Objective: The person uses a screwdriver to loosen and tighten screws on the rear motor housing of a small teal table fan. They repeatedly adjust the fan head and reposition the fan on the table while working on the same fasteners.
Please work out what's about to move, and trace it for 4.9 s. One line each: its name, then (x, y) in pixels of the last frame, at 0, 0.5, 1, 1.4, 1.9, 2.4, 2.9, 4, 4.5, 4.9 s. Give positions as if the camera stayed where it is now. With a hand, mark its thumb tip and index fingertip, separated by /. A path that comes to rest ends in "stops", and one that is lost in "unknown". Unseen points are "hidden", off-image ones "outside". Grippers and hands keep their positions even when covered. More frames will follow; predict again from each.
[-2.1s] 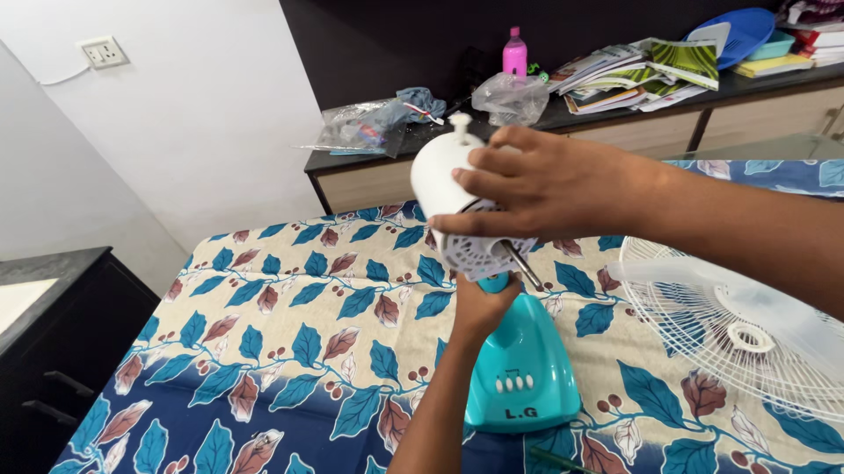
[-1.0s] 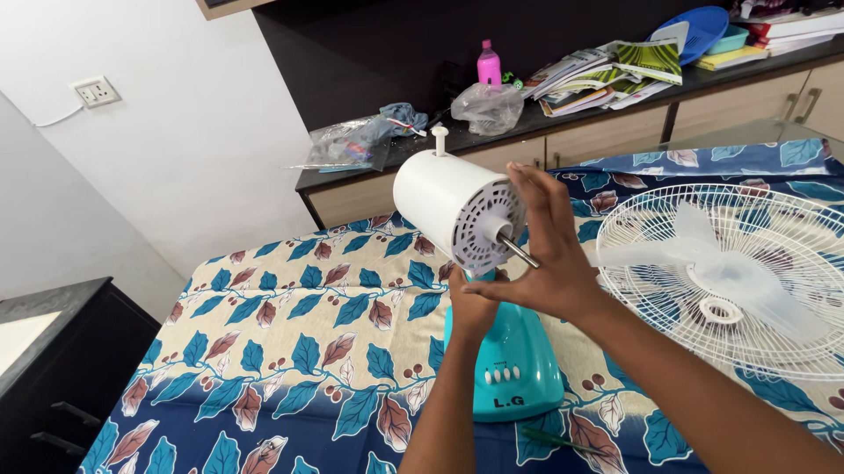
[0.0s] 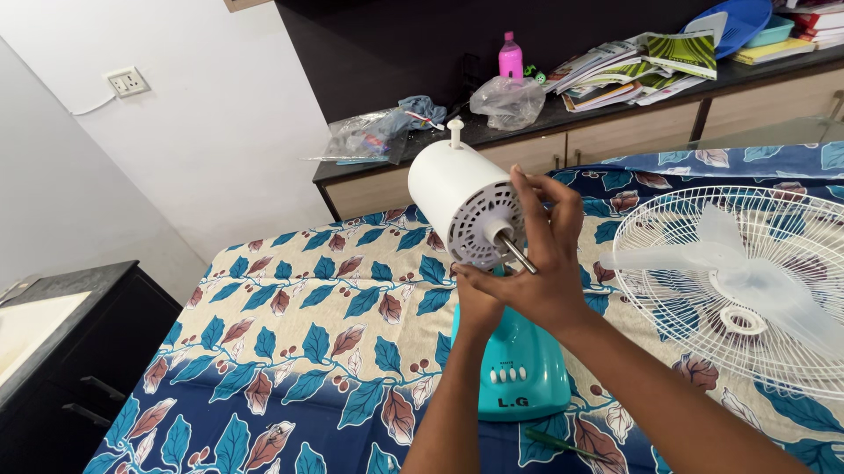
small metal screw: hidden hidden hidden hidden hidden hidden hidden (564, 362) (570, 337) hidden
left hand: (514, 263)/(500, 240) (517, 263)/(505, 239) (513, 286)/(500, 264) (365, 413)/(355, 389) (281, 435)/(275, 434) (277, 439)/(268, 438) (313, 415)/(306, 396) (559, 356)/(539, 336) (575, 372)/(562, 352) (577, 372)/(564, 347)
right hand: (456, 275)/(515, 173) (457, 274)/(513, 175) (459, 281)/(513, 177) (465, 283)/(525, 177) (508, 329)/(565, 245) (561, 349)/(583, 299) (559, 349)/(574, 308) (568, 352)/(563, 338) (575, 339)/(571, 330) (578, 349)/(581, 344)

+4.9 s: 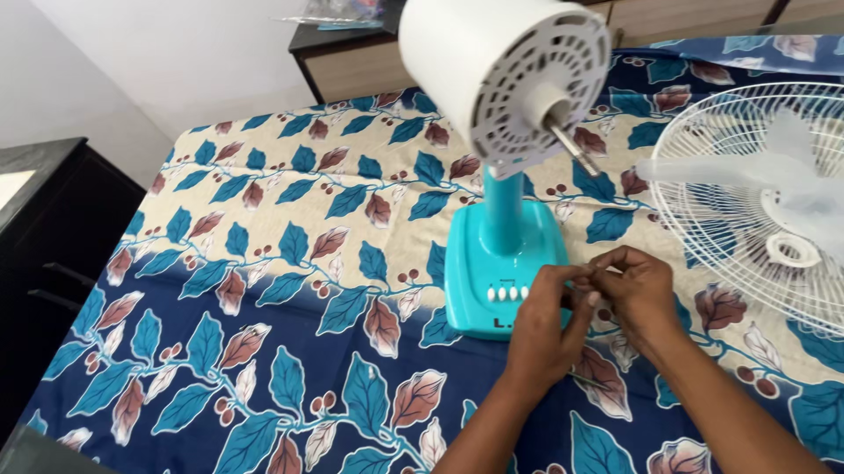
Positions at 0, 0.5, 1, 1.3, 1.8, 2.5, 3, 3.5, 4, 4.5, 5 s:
teal table fan with white motor housing: (521, 125) (521, 125) (521, 125) (521, 125) (534, 107) (516, 109) stops
small metal screw: hidden hidden hidden hidden hidden hidden hidden hidden (569, 119) (547, 67) (549, 69)
left hand: (596, 297)/(586, 269) (599, 303)/(587, 275) (598, 286)/(589, 263) (561, 203)/(541, 103) (533, 150)/(512, 41) (530, 153)/(496, 40) (531, 157)/(507, 37) (527, 163)/(507, 45) (529, 160)/(506, 39) (533, 136)/(511, 30) (532, 149)/(506, 35)
right hand: (591, 271)/(596, 265) (590, 276)/(583, 266) (589, 270)/(586, 267) (586, 271)/(585, 257) (587, 268)/(584, 258) (577, 275)/(580, 272) (577, 276)/(574, 269) (617, 207)/(612, 189) (588, 142)/(594, 106) (567, 89)/(568, 45) (568, 85)/(571, 49)

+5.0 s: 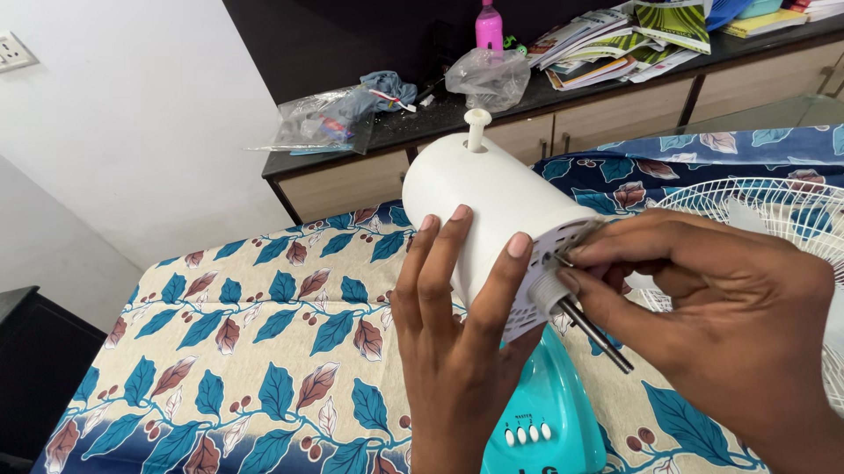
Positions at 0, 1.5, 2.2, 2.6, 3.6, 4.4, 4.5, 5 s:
teal table fan with white motor housing: (531, 295) (522, 296) (521, 299) (521, 303) (514, 298) (516, 294) (517, 295) (522, 300)
small metal screw: (562, 259) (592, 253) (562, 264) (553, 265) (547, 265) (553, 259) (555, 263) (554, 273)
left hand: (548, 319)/(519, 245) (546, 325)/(492, 253) (548, 325)/(500, 251) (548, 324)/(504, 253) (543, 328)/(501, 253) (546, 325)/(503, 251) (544, 325)/(506, 253) (551, 332)/(509, 259)
right hand: (585, 275)/(584, 244) (604, 279)/(608, 250) (579, 285)/(577, 247) (568, 288)/(566, 257) (560, 290)/(561, 262) (561, 281)/(585, 269) (563, 279)/(583, 268) (614, 446)/(623, 452)

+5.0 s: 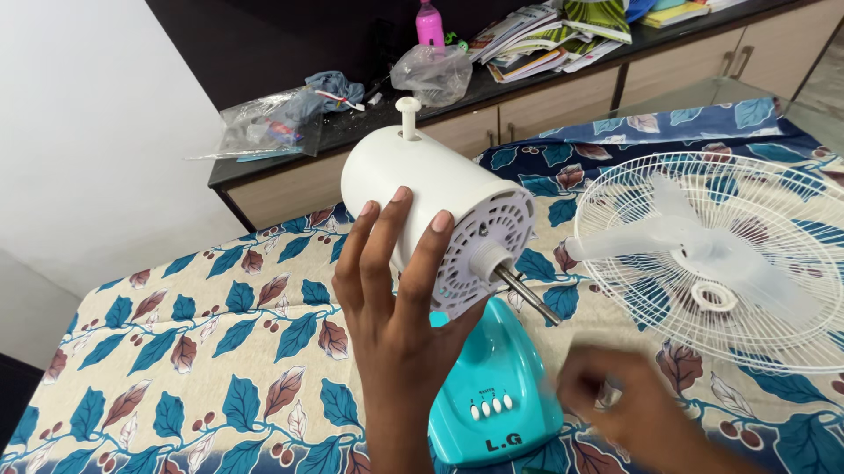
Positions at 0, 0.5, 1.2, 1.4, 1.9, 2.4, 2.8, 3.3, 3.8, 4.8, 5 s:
teal table fan with white motor housing: (468, 267) (470, 270) (471, 269) (472, 268) (474, 265) (470, 266) (468, 271) (478, 277) (481, 288) stops
green screwdriver: hidden (582, 431) (602, 263) (594, 268) (554, 256) (556, 268) (551, 274) (549, 258) (571, 275) (583, 280) (575, 275)
left hand: (495, 293)/(444, 222) (493, 297)/(442, 225) (495, 288)/(444, 221) (497, 291)/(446, 221) (497, 285)/(444, 220) (498, 287)/(443, 224) (501, 289)/(437, 227) (493, 299)/(454, 227) (495, 305)/(460, 229) stops
right hand: (565, 396)/(573, 400) (579, 454)/(581, 426) (595, 284)/(582, 232) (581, 286)/(576, 240) (564, 284)/(569, 247) (559, 301)/(570, 263) (546, 303)/(562, 262) (546, 279)/(574, 269) (573, 300)/(571, 264) (563, 293)/(565, 266) (559, 292)/(564, 259)

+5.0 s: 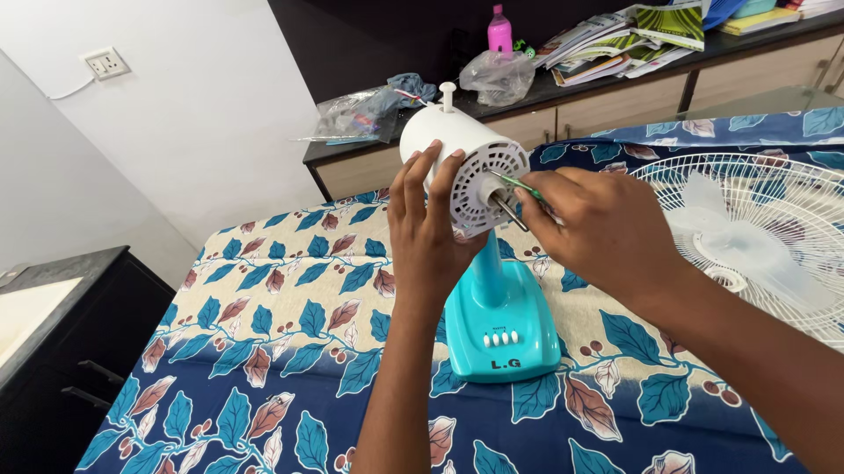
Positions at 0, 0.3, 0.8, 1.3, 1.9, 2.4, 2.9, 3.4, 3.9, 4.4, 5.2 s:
green screwdriver: (534, 192) (532, 192) (532, 191) (530, 192) (526, 189) (526, 190) (513, 185) (512, 184) (514, 185) (537, 194) (531, 197)

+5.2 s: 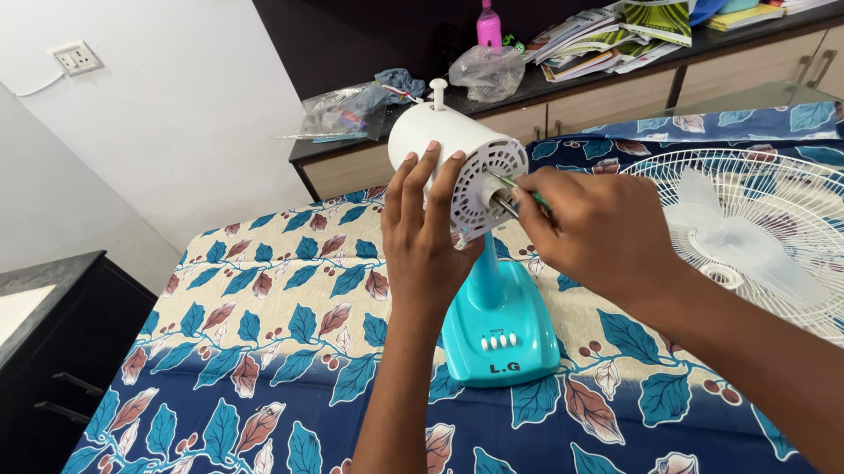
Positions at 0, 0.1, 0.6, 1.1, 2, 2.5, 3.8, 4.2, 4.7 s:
green screwdriver: (535, 198) (541, 198) (522, 185) (522, 186) (547, 192) (544, 194) (521, 179) (526, 181) (550, 185)
left hand: (481, 229)/(458, 158) (481, 230)/(458, 158) (479, 233)/(458, 158) (480, 230)/(459, 156) (482, 71)/(456, 52) (485, 101)/(464, 100) (476, 99)/(459, 99) (473, 102)/(459, 102) (473, 93)/(454, 97)
right hand: (518, 196)/(526, 189) (518, 194)/(526, 192) (534, 206)/(531, 183) (525, 201)/(527, 181) (532, 197)/(537, 184) (526, 195)/(530, 183) (551, 195)/(533, 163) (535, 203)/(530, 174) (530, 202)/(535, 176)

